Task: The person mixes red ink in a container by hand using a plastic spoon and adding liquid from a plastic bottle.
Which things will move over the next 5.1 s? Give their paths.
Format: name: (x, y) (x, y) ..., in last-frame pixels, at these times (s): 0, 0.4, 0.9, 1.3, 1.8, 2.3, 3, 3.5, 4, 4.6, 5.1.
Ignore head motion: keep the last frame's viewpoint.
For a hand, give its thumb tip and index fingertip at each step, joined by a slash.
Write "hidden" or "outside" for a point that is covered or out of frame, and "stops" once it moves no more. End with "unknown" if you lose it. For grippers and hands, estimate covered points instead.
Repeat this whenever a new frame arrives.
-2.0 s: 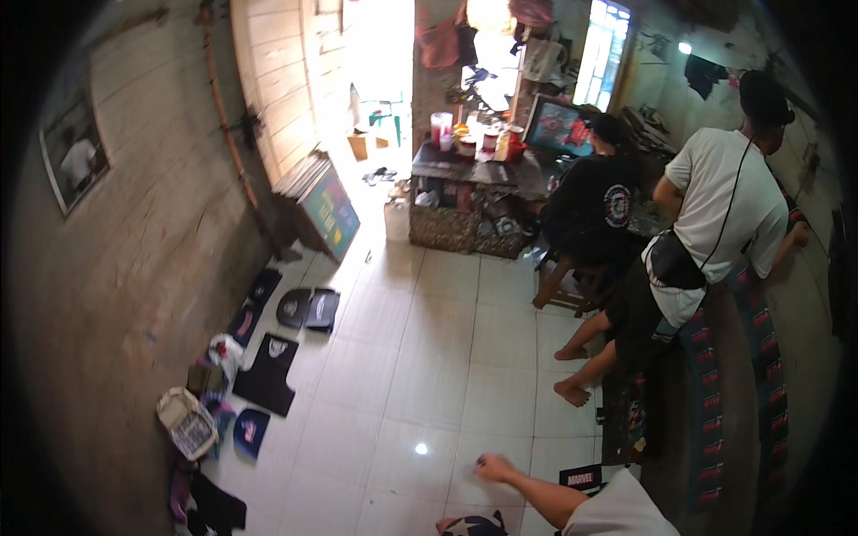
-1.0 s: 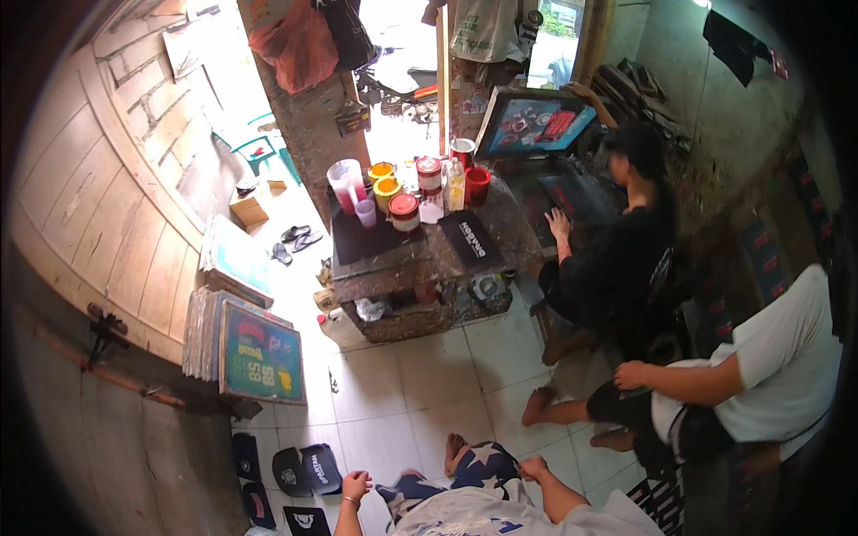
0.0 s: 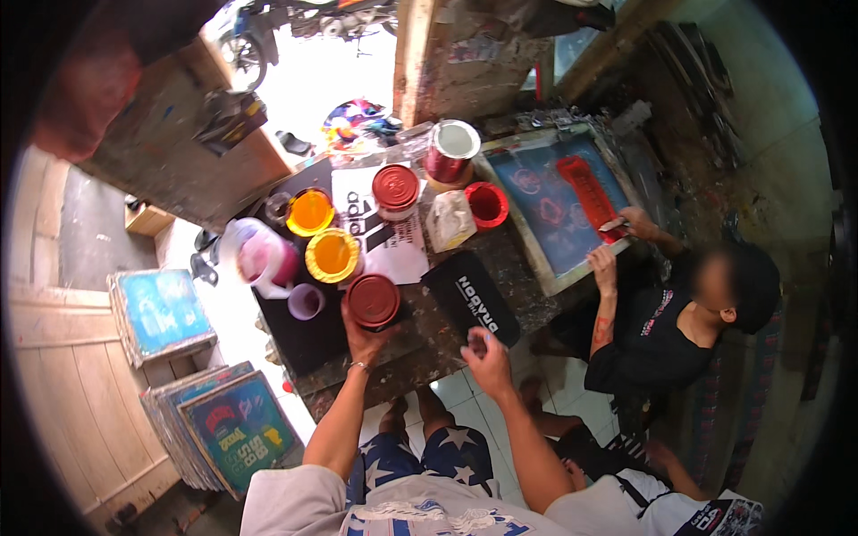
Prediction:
red metal ink can: (374, 304) (368, 306) (367, 310) (358, 333) (328, 359) (325, 366) (326, 363) (328, 362) (325, 363) (328, 364) (333, 362)
round red can lid: (373, 299) (366, 306) (366, 309) (354, 335) (327, 357) (298, 371) (293, 375) (290, 376) (280, 377) (259, 389) (246, 394)
open red ink-coated container: (484, 205) (483, 211) (491, 207) (485, 300) (399, 331) (384, 334) stops
left hand: (397, 328)/(346, 295) (383, 336)/(341, 306) (384, 339)/(348, 312) (374, 365)/(340, 333) (353, 380)/(316, 349) (355, 375)/(318, 344) (348, 362)/(320, 339) (359, 368)/(323, 340) (357, 366)/(320, 339) (363, 370)/(320, 338) (365, 370)/(321, 339)
right hand: (462, 351)/(470, 335) (468, 247)/(517, 217) (472, 229)/(517, 207) (468, 326)/(516, 293) (383, 355)/(424, 315) (336, 388)/(324, 343) (346, 385)/(318, 340) (346, 387)/(320, 341) (345, 384)/(315, 340) (344, 388)/(316, 342) (329, 369)/(315, 342)

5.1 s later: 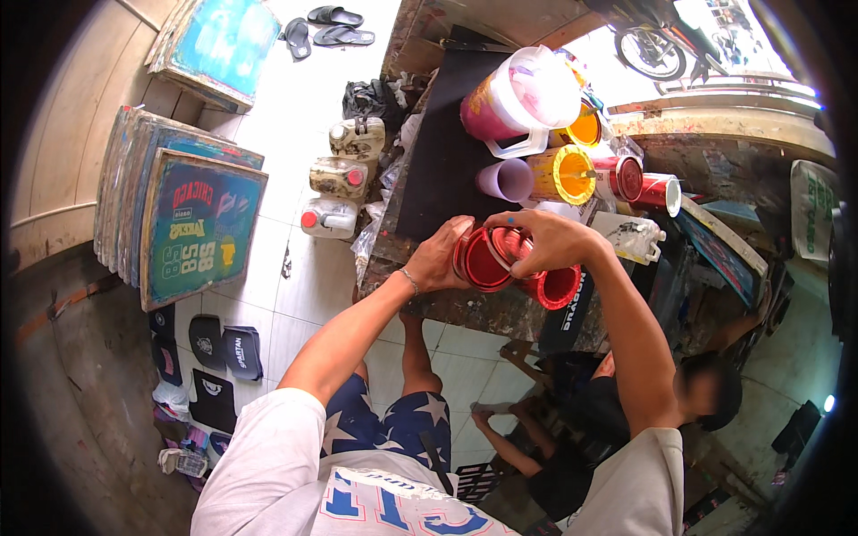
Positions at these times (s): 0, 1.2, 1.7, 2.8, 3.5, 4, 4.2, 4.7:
red metal ink can: (481, 259) (482, 259) (474, 255) (350, 290) (326, 295) (299, 269) (308, 261) (346, 264)
round red can lid: (511, 249) (563, 311) (534, 347) (461, 271) (460, 253) stops
left hand: (473, 282)/(472, 222) (471, 285)/(471, 222) (466, 284)/(470, 220) (371, 326)/(329, 263) (338, 338)/(300, 254) (318, 325)/(287, 235) (322, 318)/(296, 228) (356, 327)/(340, 233)
right hand: (518, 274)/(494, 226) (542, 351)/(596, 312) (497, 380)/(550, 353) (437, 284)/(480, 281) (423, 328)/(455, 323) (365, 424)/(371, 428) (389, 403)/(393, 403) (494, 368)/(499, 360)

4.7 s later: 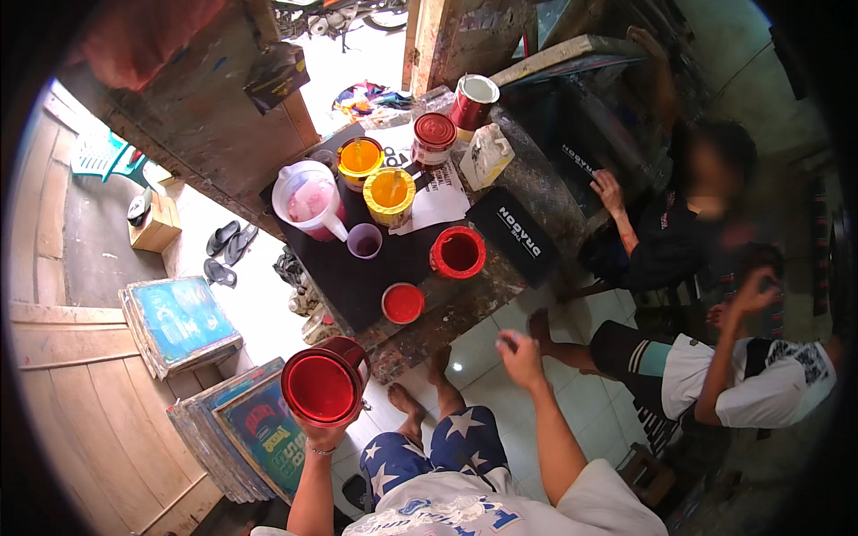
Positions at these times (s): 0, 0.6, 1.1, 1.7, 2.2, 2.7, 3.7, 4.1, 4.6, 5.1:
red metal ink can: (324, 382) (353, 358) (379, 334) (390, 325) (396, 316) (407, 311) (423, 307) stops
red plastic spoon: hidden (455, 252) (477, 258) (480, 266) (492, 261) (507, 251) (427, 275) (416, 287) (421, 299) (417, 300)
left hand: (362, 406)/(308, 371) (392, 387)/(329, 353) (412, 361)/(342, 316) (423, 355)/(351, 306) (424, 346)/(354, 297) (433, 340)/(368, 289) (445, 343)/(383, 278) stops
right hand: (498, 343)/(500, 333) (463, 258)/(460, 255) (494, 272)/(495, 269) (502, 275)/(505, 273) (517, 266)/(521, 264) (541, 248)/(545, 247) (472, 247)/(462, 243) (455, 290)/(443, 274) (458, 300)/(446, 288) (454, 307)/(443, 294)

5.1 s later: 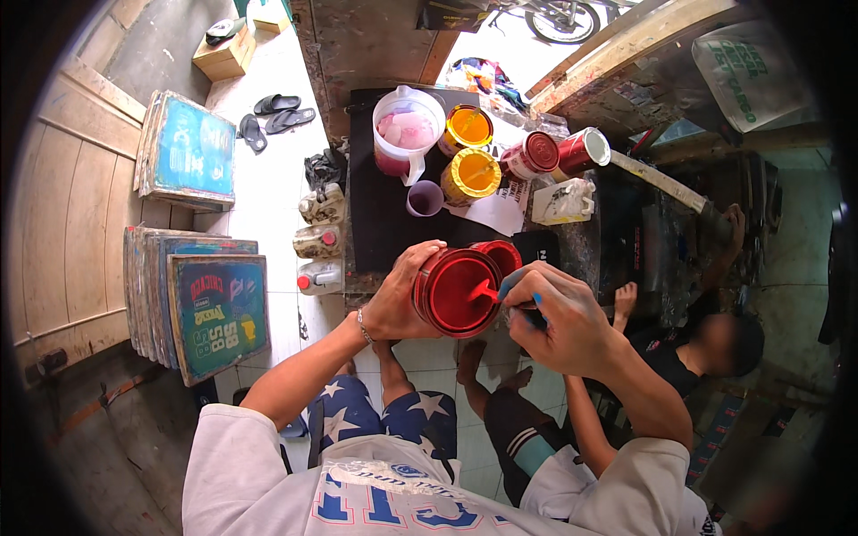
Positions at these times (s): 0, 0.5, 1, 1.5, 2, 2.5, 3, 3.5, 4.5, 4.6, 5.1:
right hand: (514, 318)/(518, 304) (506, 319)/(509, 305) (524, 296)/(526, 285) (529, 284)/(530, 277) (526, 285)/(524, 276) (527, 272)/(525, 267) (524, 266)/(518, 262) (529, 263)/(525, 258) (509, 259)/(507, 254) (507, 257)/(506, 254) (519, 232)/(515, 234)

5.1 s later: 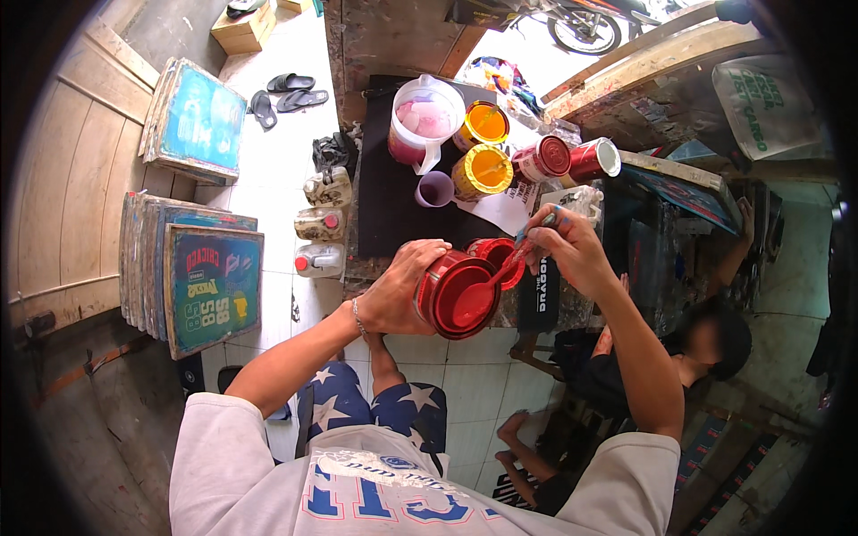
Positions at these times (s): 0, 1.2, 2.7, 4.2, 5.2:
red metal ink can: (459, 295) (456, 289) (457, 295) (423, 297) (411, 258)
red plastic spoon: (501, 273) (513, 263) (502, 280) (491, 314) (488, 289)
left hand: (443, 329)/(448, 250) (442, 326)/(446, 243) (440, 329)/(447, 247) (426, 337)/(410, 256) (412, 288)/(399, 227)
right hand: (531, 230)/(527, 232) (558, 213)/(553, 216) (522, 239)/(520, 237) (549, 323)/(549, 318) (530, 310)/(528, 304)

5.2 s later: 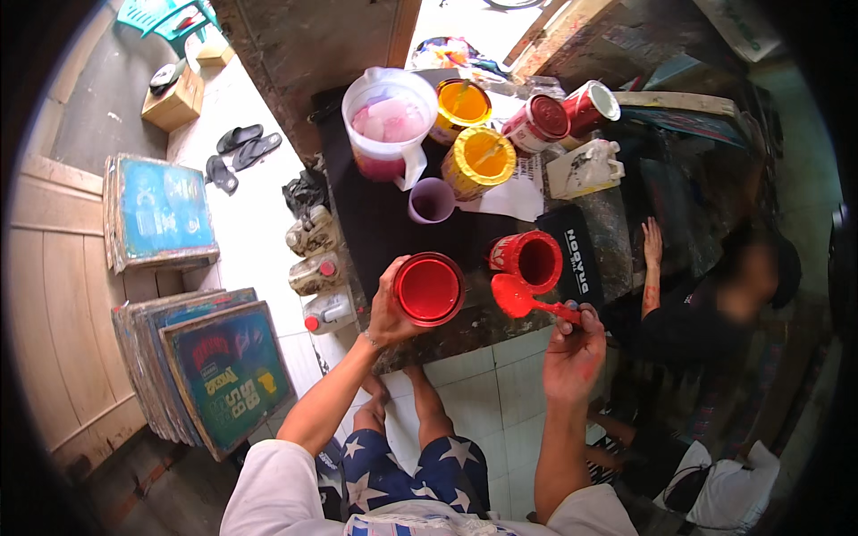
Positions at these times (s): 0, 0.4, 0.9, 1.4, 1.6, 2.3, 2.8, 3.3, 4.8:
red metal ink can: (429, 289) (391, 271) stops
red plastic spoon: (534, 303) (526, 304) (484, 298) (411, 304) (409, 306) (347, 334) (348, 348) (358, 430) (380, 330)
left hand: (441, 322)/(404, 259) (406, 299)/(363, 244) (403, 305)/(351, 241) (412, 333)/(430, 332) (406, 325)/(418, 320) (364, 349)/(366, 342) (358, 383)/(364, 371) (352, 457)/(360, 443) (388, 357)/(392, 350)
right hand: (590, 313)/(586, 306) (587, 316)/(584, 308) (548, 319)/(547, 310) (434, 345)/(443, 338) (418, 350)/(428, 344) (610, 212)/(608, 208) (576, 326)/(573, 324) (478, 450)/(476, 449) (554, 380)/(549, 376)

